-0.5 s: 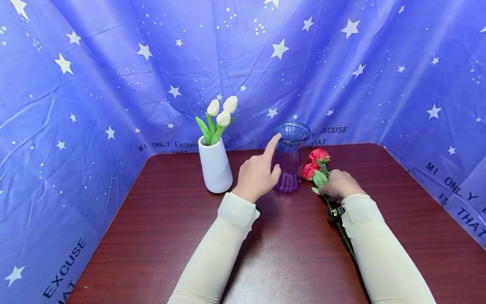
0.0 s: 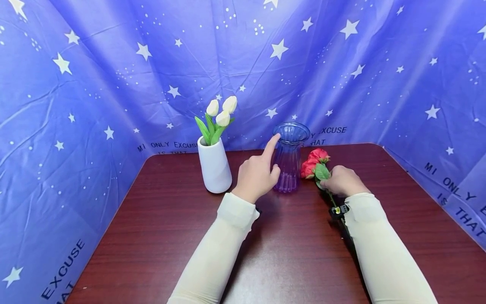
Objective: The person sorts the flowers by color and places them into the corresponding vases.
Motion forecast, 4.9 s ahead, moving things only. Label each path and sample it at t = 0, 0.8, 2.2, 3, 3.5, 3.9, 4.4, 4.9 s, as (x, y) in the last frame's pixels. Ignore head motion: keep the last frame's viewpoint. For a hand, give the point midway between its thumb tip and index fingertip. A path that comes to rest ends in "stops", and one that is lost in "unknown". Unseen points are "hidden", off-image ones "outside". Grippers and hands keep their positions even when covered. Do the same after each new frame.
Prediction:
wide-open red rose with short stem: (321, 174) (331, 154) (358, 131) (386, 120) (395, 116) (404, 114) (416, 112) (430, 113)
right hand: (334, 187) (339, 165) (364, 133) (391, 117) (400, 114) (411, 110) (425, 109) (444, 107)

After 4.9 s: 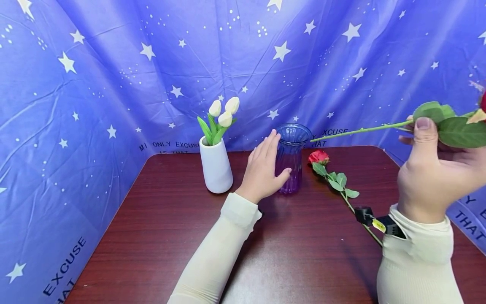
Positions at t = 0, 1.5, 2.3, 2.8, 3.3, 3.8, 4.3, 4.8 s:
wide-open red rose with short stem: (431, 117) (401, 119) (367, 105) (353, 107) (339, 111) (326, 117) (322, 120) (317, 121)
right hand: (445, 110) (408, 114) (374, 101) (357, 104) (342, 109) (330, 114) (326, 119) (319, 122)

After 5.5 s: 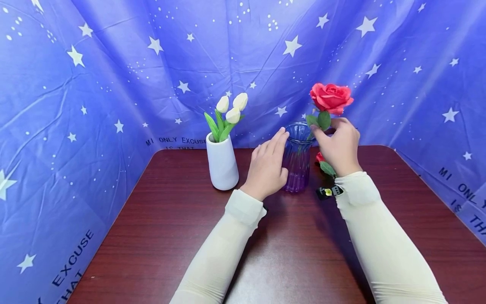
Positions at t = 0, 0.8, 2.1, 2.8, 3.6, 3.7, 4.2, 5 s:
wide-open red rose with short stem: (318, 122) (309, 117) stops
right hand: (323, 126) (314, 122) (322, 125) (336, 133) (340, 145) (341, 146) (346, 166) (345, 181)

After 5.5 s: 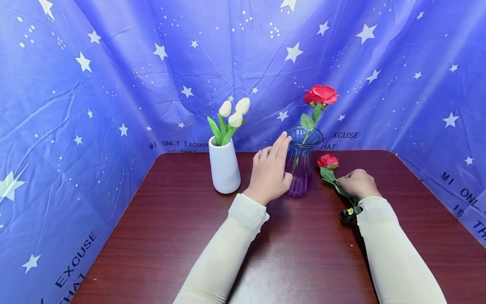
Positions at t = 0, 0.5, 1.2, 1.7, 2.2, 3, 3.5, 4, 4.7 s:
red rose with long leafy stem: (340, 187) (339, 186) (340, 186) (341, 182) (345, 173) (353, 160) (356, 153) (362, 147) (371, 140)
right hand: (347, 185) (345, 189) (346, 184) (347, 177) (350, 165) (357, 149) (362, 141) (370, 133) (381, 127)

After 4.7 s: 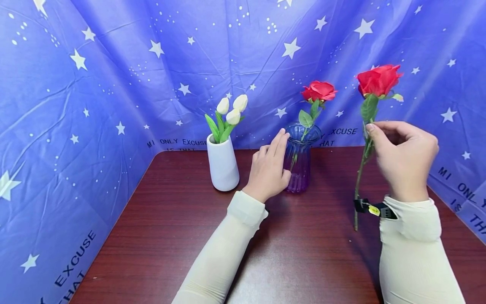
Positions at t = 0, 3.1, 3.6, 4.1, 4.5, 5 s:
red rose with long leafy stem: (368, 135) hidden (424, 118) (404, 116) (391, 117) (381, 107)
left hand: (293, 152) (301, 133) stops

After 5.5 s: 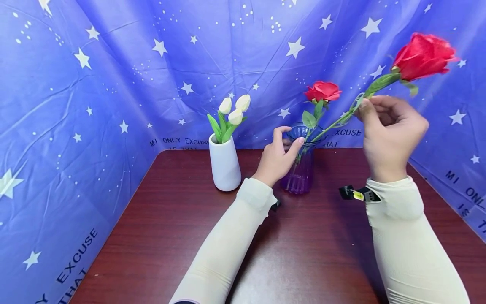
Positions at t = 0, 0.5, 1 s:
red rose with long leafy stem: (355, 108) (333, 119) hidden
right hand: (373, 99) (345, 114) unknown

